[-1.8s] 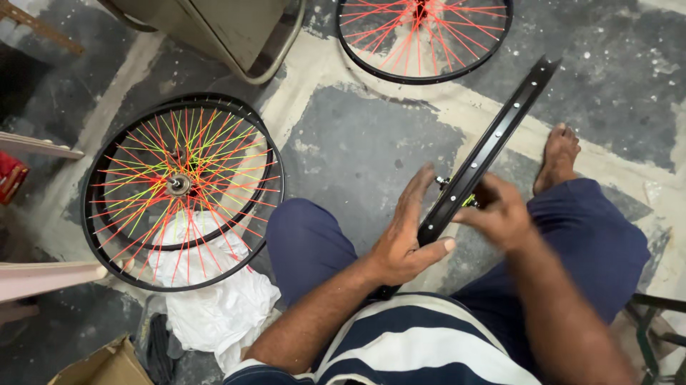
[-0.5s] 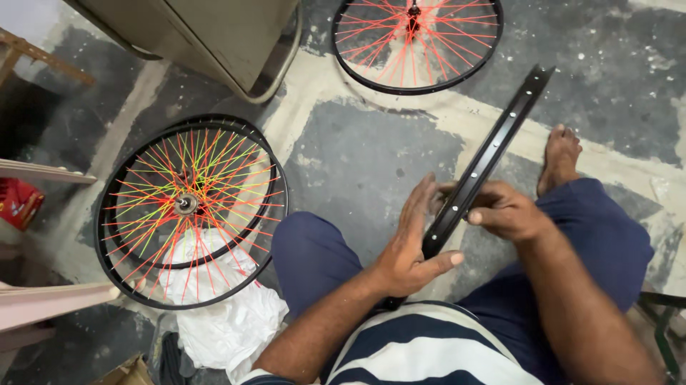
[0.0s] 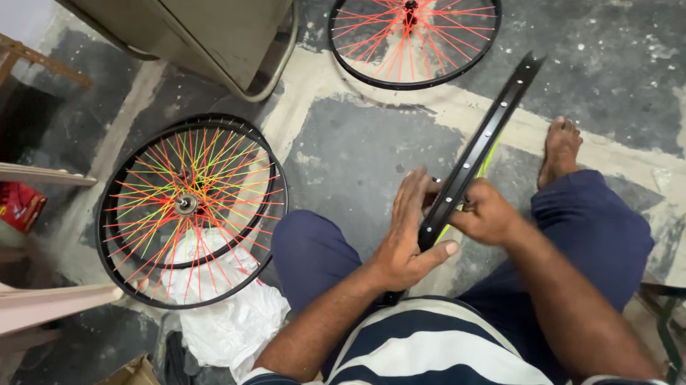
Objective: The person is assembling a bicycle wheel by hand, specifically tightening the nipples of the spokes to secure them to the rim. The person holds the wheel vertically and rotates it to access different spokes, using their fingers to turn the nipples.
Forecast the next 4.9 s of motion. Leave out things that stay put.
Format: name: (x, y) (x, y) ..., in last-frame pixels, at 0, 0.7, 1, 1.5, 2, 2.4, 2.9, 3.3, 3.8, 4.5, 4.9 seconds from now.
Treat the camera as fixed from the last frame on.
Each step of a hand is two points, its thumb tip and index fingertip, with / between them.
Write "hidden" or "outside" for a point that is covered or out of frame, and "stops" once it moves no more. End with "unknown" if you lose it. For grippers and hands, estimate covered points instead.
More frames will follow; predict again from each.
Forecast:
left hand: (454, 248)/(423, 177) (459, 241)/(428, 166) (470, 179)/(458, 106) (441, 242)/(421, 173) (441, 241)/(409, 171) (444, 247)/(414, 176) (447, 244)/(411, 172) (452, 243)/(418, 171) (457, 247)/(424, 172) (441, 244)/(411, 175) (450, 241)/(421, 171)
right hand: (440, 214)/(428, 193) (459, 207)/(455, 192) (470, 189)/(466, 181) (468, 197)/(462, 192) (448, 208)/(433, 181) (451, 210)/(457, 191) (436, 192)/(455, 193) (445, 202)/(455, 166) (429, 196)/(435, 181) (428, 197)/(440, 192) (459, 209)/(447, 186)

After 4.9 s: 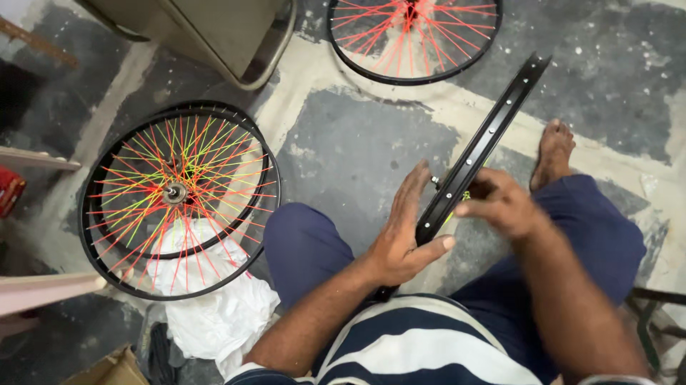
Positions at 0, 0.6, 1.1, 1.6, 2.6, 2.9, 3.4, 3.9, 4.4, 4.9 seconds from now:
black bicycle wheel with neon yellow spokes: (461, 179) (455, 175) (456, 176) (461, 179) (456, 177) (453, 183) (462, 176) (449, 186) (453, 189) (449, 182)
left hand: (448, 243)/(422, 172) (444, 240)/(416, 170) (446, 243)/(414, 172) (447, 246)/(417, 175) (448, 240)/(416, 170) (470, 174)/(454, 101) (437, 247)/(419, 177) (434, 256)/(406, 182) (442, 258)/(414, 186) (440, 250)/(412, 179)
right hand: (456, 211)/(445, 188) (426, 192)/(423, 178) (445, 209)/(448, 189) (449, 203)/(460, 186) (437, 198)/(446, 190) (456, 186)/(454, 178) (460, 196)/(450, 203) (442, 226)/(430, 204) (450, 221)/(444, 201) (435, 219)/(430, 192)

